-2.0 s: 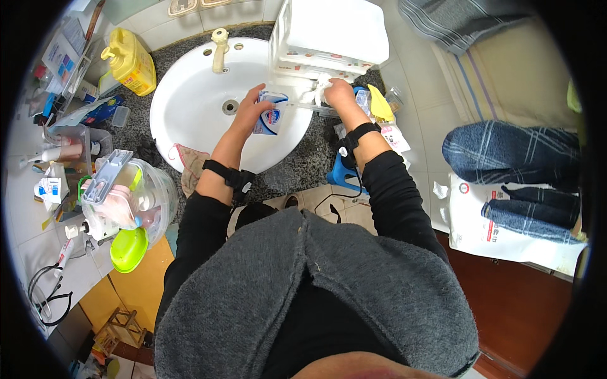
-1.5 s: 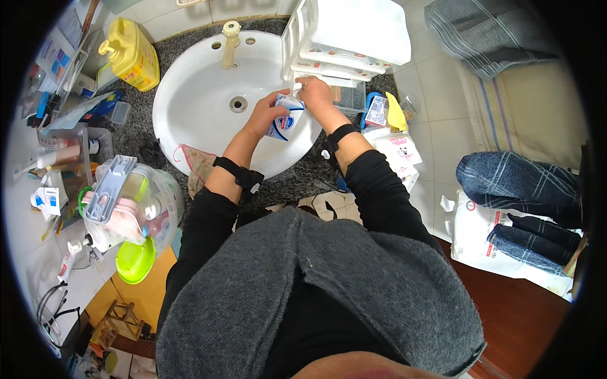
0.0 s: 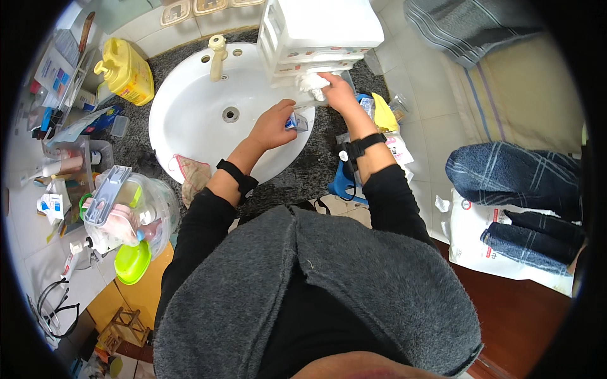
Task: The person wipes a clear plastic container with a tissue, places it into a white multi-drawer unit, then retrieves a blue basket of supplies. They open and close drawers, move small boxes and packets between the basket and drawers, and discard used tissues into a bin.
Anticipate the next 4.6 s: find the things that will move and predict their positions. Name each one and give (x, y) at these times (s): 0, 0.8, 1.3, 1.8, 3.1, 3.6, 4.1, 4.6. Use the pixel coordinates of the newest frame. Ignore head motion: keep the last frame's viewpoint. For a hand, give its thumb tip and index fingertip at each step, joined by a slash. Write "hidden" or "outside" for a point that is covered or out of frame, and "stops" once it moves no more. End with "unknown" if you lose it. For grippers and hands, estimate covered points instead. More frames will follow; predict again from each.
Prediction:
blue and white soap box: (296, 122) (258, 152) (284, 140) (357, 194) (432, 256) (435, 240) (449, 224) (444, 230)
crumpled white tissue: (311, 85) (304, 159) (318, 159) stops
white tissue: hidden hidden hidden hidden hidden hidden (445, 203) (437, 187)
clear plastic drawer: (308, 97) (321, 88) stops
left hand: (294, 131)/(292, 116) (257, 143)/(258, 134) (278, 123)/(282, 122) (327, 164)/(331, 187) (429, 260)/(433, 250) (433, 247)/(436, 235) (446, 228)/(450, 219) (442, 235)/(444, 225)
right hand: (320, 85)/(313, 74) (320, 167)/(308, 152) (310, 148)/(307, 136) (369, 206)/(347, 199) (446, 217)/(440, 210) (414, 179)/(405, 174) (451, 202)/(445, 194) (439, 182)/(435, 178)

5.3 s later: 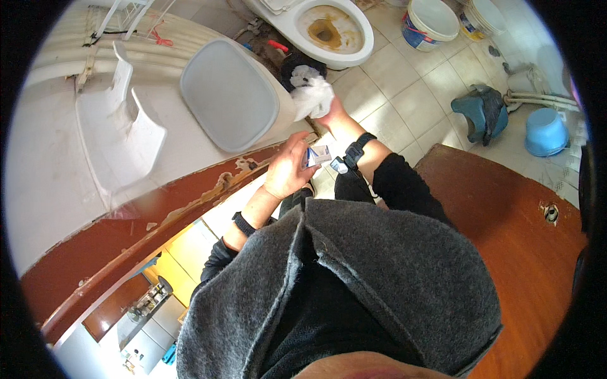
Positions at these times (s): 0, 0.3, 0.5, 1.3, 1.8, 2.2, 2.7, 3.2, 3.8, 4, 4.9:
blue and white soap box: (318, 154) (309, 179) (301, 200) (235, 235) (240, 232) (236, 233) (224, 237) (164, 259) (127, 192) (135, 171) (142, 156)
white tissue: (312, 98) (369, 115) (331, 165) (231, 226) (234, 223) (231, 224) (220, 229) (154, 229) (137, 117) (144, 117) (138, 131)
left hand: (317, 167)/(308, 146) (307, 191)/(301, 167) (297, 210)/(295, 190) (242, 245)/(230, 231) (246, 241)/(233, 229) (241, 241)/(228, 229) (232, 244)/(218, 236) (167, 263)/(153, 249) (118, 186)/(118, 181) (123, 159)/(128, 158) (132, 142)/(134, 145)
right hand: (319, 82)/(307, 82) (375, 104)/(366, 106) (328, 149)/(320, 149) (283, 87)/(269, 83) (291, 95)/(280, 92) (290, 95)/(288, 99) (290, 173)/(290, 174) (155, 229)/(152, 225) (134, 113)/(135, 106) (141, 113)/(143, 107) (139, 127)/(139, 130)

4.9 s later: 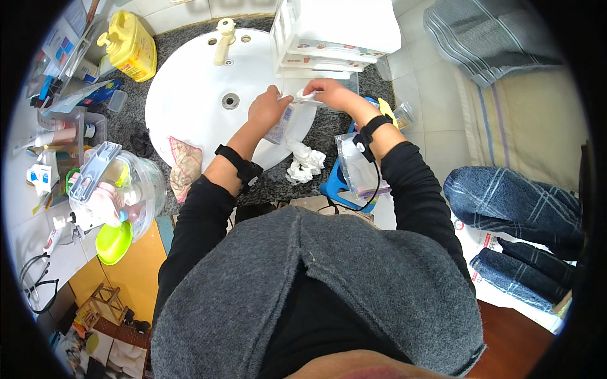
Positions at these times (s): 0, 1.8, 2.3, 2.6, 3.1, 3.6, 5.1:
blue and white soap box: (280, 124) (287, 124) (285, 117) (290, 119) (286, 116) (285, 104) (363, 107)
white tissue: (305, 96) (325, 74) (310, 84) (301, 91) (300, 83) (303, 91) (380, 128)
clear plastic drawer: (321, 93) (317, 85) (327, 83) (327, 84) (323, 83) (338, 93) (338, 93)
left hand: (290, 97)/(274, 97) (291, 90)/(277, 78) (289, 84)/(276, 72) (292, 86)/(278, 74) (290, 82)/(275, 75) (258, 69)/(279, 79) (309, 63)/(309, 65)
right hand: (316, 96)/(307, 95) (324, 84)/(329, 80) (291, 86)/(283, 85) (306, 88)/(301, 90) (304, 81)/(308, 80) (301, 90)/(295, 80) (369, 135)/(367, 116)

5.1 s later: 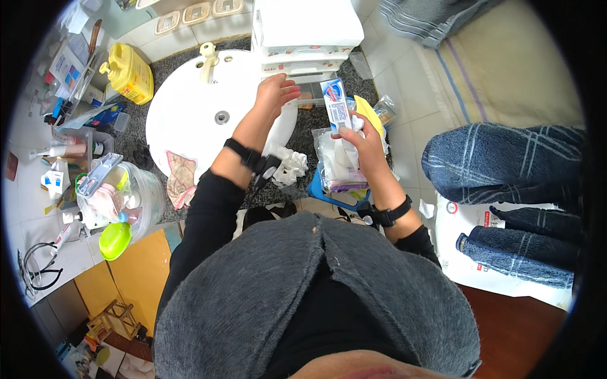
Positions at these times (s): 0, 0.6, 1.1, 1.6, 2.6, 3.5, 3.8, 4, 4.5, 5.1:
blue and white soap box: (336, 105) (367, 129) (336, 111) (285, 95) (294, 105) (300, 104) stops
white tissue: (356, 123) (378, 160) (356, 133) (336, 67) hidden (316, 74) (309, 66) (268, 69) (314, 62) (297, 66)
clear plastic drawer with stickers: (302, 67) (303, 73) (309, 75) (303, 77) (307, 78) (303, 78) (299, 77) (327, 70) (305, 77) (302, 76)
left hand: (286, 74)/(288, 77) (308, 75)/(310, 76) (315, 96)/(333, 98) (293, 108)/(280, 79) (296, 121)/(296, 90) (304, 120)/(299, 92) stops
right hand: (343, 130)/(343, 114) (369, 154)/(370, 134) (338, 141)/(350, 113) (340, 62)/(348, 50) (289, 81)/(281, 83) (317, 79)/(327, 77) (310, 69)/(312, 65) (278, 70)/(279, 65) (320, 64)/(322, 58) (302, 65)/(300, 60)

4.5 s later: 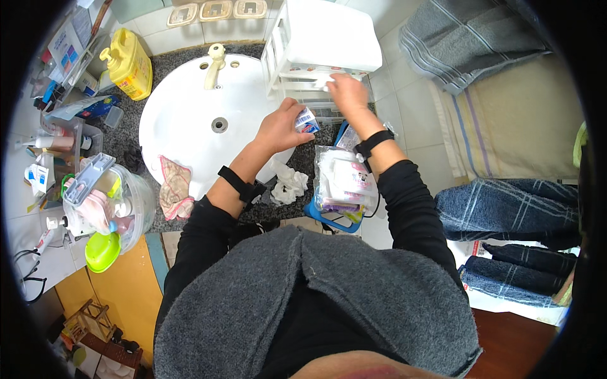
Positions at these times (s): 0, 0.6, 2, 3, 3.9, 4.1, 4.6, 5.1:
white tissue: (324, 81) (308, 83) hidden (326, 85) hidden hidden (307, 89) (329, 81)
clear plastic drawer with stickers: (318, 97) (311, 96) (295, 89) (313, 90) (298, 83) (300, 84) (311, 84) (320, 95)
right hand: (331, 84)/(333, 78) (315, 84)/(313, 77) (309, 86)/(313, 72) (332, 92)/(333, 88) (318, 91)/(319, 80) (325, 85)/(332, 82) (316, 84)/(314, 88) (334, 71)/(326, 70)

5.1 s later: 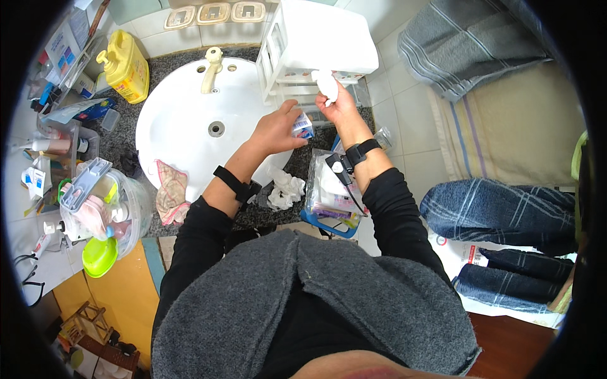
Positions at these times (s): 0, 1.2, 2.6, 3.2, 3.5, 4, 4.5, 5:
blue and white soap box: (303, 127) (314, 122) (319, 117) (313, 118) (316, 121) (316, 122) (316, 119) (317, 112)
white tissue: (326, 85) (335, 81) hidden hidden hidden (306, 77) (322, 79) (336, 83)
clear plastic drawer with stickers: (320, 78) (322, 89) (333, 88) (331, 91) (332, 90) (333, 88) (327, 88) (327, 85)
left hand: (303, 142)/(299, 113) (311, 139)/(313, 106) (320, 136)/(316, 102) (314, 136)/(314, 102) (318, 139)/(319, 106) (316, 137)/(316, 107) (317, 137)/(318, 104) (319, 129)/(315, 97)
right hand: (331, 75)/(324, 74) (340, 88)/(339, 85) (314, 80)/(315, 68) (304, 83)/(298, 87) (313, 87)/(315, 97) (313, 86)/(313, 82) (339, 84)/(343, 81) (346, 85)/(338, 90)

